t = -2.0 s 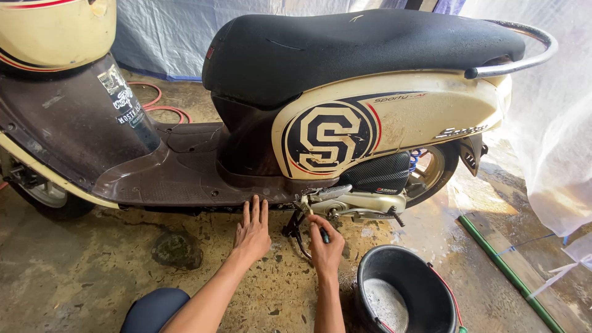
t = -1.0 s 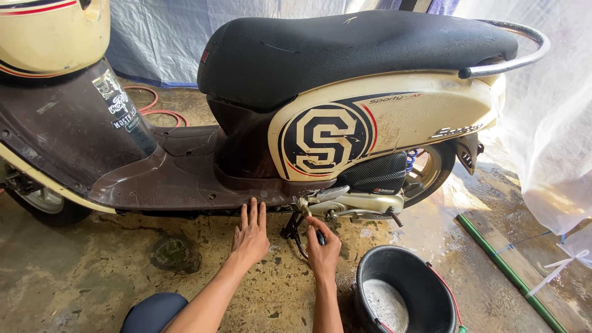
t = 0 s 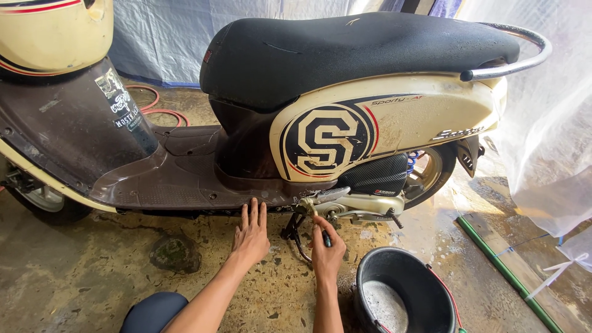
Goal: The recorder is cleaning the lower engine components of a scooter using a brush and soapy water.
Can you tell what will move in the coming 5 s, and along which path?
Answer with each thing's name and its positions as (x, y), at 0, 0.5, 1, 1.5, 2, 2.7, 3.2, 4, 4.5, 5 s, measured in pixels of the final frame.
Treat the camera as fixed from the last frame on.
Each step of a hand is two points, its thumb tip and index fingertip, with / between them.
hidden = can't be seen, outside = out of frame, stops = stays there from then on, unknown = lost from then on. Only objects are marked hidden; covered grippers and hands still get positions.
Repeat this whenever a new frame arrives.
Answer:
small cleaning brush with dark teal handle: (317, 221) (317, 221) (323, 224) (353, 220) (341, 225) (361, 216) (355, 182) (332, 191) (345, 202) (337, 203)
left hand: (258, 238)/(263, 203) (257, 239)/(263, 203) (273, 234)/(282, 198) (305, 223)/(314, 199) (301, 223)/(311, 202) (292, 212)/(303, 189) (303, 214)/(309, 190) (298, 221)/(298, 196) (292, 228)/(286, 200) (289, 238)/(282, 206)
right hand: (315, 228)/(315, 219) (314, 227)/(313, 218) (325, 229)/(321, 224) (352, 225)/(351, 218) (336, 228)/(333, 224) (361, 218)/(362, 214) (356, 180)/(353, 177) (331, 194)/(328, 188) (345, 204)/(338, 198) (331, 208)/(328, 204)

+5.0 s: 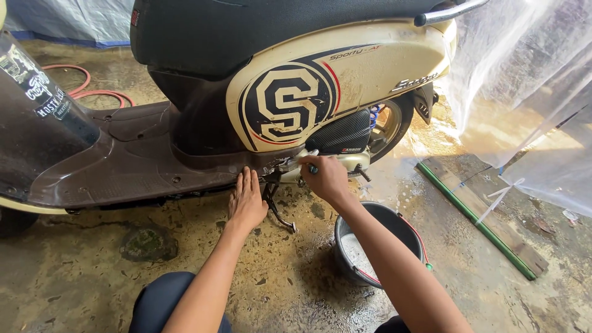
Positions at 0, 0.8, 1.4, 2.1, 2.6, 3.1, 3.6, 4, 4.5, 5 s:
right hand: (302, 168)/(298, 165) (299, 173)/(295, 169) (303, 169)/(298, 165) (307, 175)/(301, 170) (304, 172)/(300, 168) (303, 172)/(297, 167) (313, 167)/(305, 163) stops

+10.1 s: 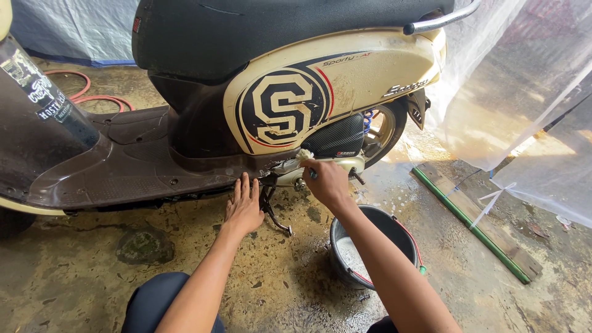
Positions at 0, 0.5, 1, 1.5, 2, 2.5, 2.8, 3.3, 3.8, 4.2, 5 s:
left hand: (260, 213)/(255, 183) (260, 213)/(255, 183) (259, 213)/(255, 183) (260, 213)/(255, 183) (261, 215)/(255, 190) (260, 215)/(255, 194) (259, 214)/(254, 196) (258, 206)/(248, 177) stops

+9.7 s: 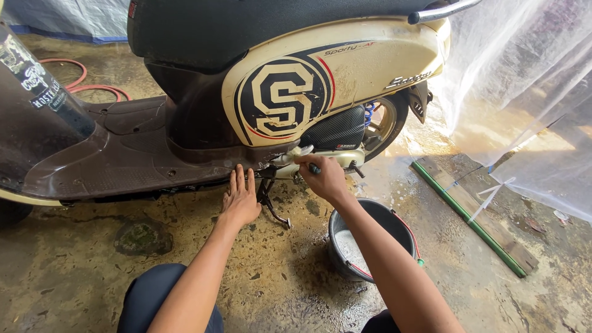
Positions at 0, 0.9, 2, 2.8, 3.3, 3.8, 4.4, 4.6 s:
small cleaning brush with dark teal handle: (304, 161) (304, 160) (298, 167) (287, 145) (291, 172) (278, 187) (275, 194) (283, 189)
left hand: (257, 205)/(250, 172) (258, 205)/(250, 172) (258, 205)/(251, 172) (254, 199)/(242, 167) (247, 200)/(240, 168) (241, 206)/(238, 171) stops
right hand: (300, 168)/(295, 163) (301, 166)/(297, 162) (291, 175)/(290, 167) (285, 146)/(283, 143) (290, 175)/(284, 170) (275, 192)/(275, 181) (273, 200)/(269, 192) (283, 197)/(279, 187)

